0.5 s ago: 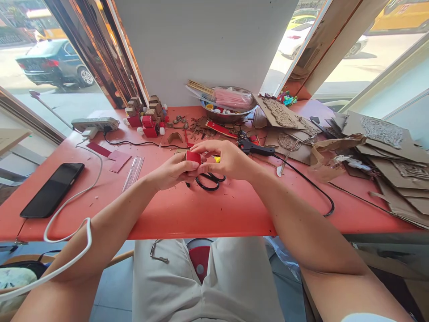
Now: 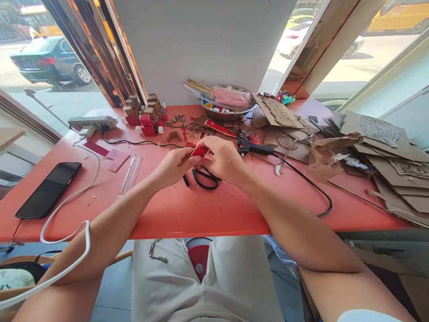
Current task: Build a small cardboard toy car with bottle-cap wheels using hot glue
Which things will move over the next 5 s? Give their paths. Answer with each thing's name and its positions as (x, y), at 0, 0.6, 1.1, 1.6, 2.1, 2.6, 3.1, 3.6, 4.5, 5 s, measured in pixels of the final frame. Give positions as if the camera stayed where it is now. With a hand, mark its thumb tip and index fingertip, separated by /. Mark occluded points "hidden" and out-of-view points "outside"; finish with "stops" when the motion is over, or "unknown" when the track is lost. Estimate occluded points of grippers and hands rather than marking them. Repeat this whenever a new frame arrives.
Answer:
red-and-brown cardboard strip: (198, 153) (199, 150) (195, 146) (194, 144) (195, 146) (198, 154) (199, 152) (190, 153) (190, 157) (193, 156)
left hand: (211, 159)/(194, 164) (207, 154)/(193, 172) (201, 149)/(184, 139) (199, 143)/(192, 151) (189, 144)/(192, 147) (193, 152)/(200, 148) (196, 152)/(202, 145) (187, 140)/(193, 145) (184, 146)/(205, 156) (192, 157)/(211, 171)
right hand: (190, 159)/(194, 157) (193, 153)/(196, 160) (190, 147)/(208, 158) (189, 139)/(200, 155) (186, 142)/(195, 154) (184, 144)/(196, 158) (185, 147)/(198, 157) (177, 173)/(187, 168) (182, 168)/(173, 146) (186, 162)/(174, 150)

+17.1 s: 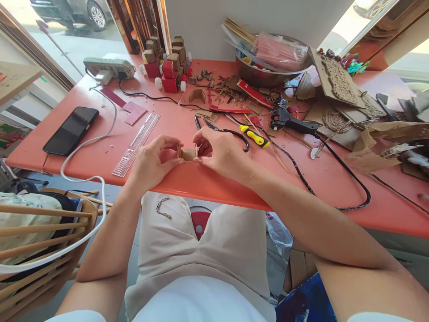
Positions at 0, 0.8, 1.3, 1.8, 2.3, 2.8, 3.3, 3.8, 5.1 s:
red-and-brown cardboard strip: (188, 153) (188, 153) (188, 153) (191, 137) (204, 121) (197, 128) (209, 111) (230, 96) (218, 105)
left hand: (181, 159)/(178, 145) (181, 159)/(179, 144) (182, 159)/(180, 145) (193, 143)/(179, 124) (203, 128)/(199, 119) (203, 134)/(201, 129) (212, 119)/(209, 121) (246, 101)/(220, 117) (227, 110)/(209, 128)
right hand: (195, 159)/(192, 148) (193, 158)/(186, 145) (195, 158)/(188, 151) (187, 144)/(192, 114) (200, 136)/(208, 131) (194, 144)/(202, 130) (211, 121)/(217, 116) (213, 107)/(234, 103) (211, 118)/(229, 142)

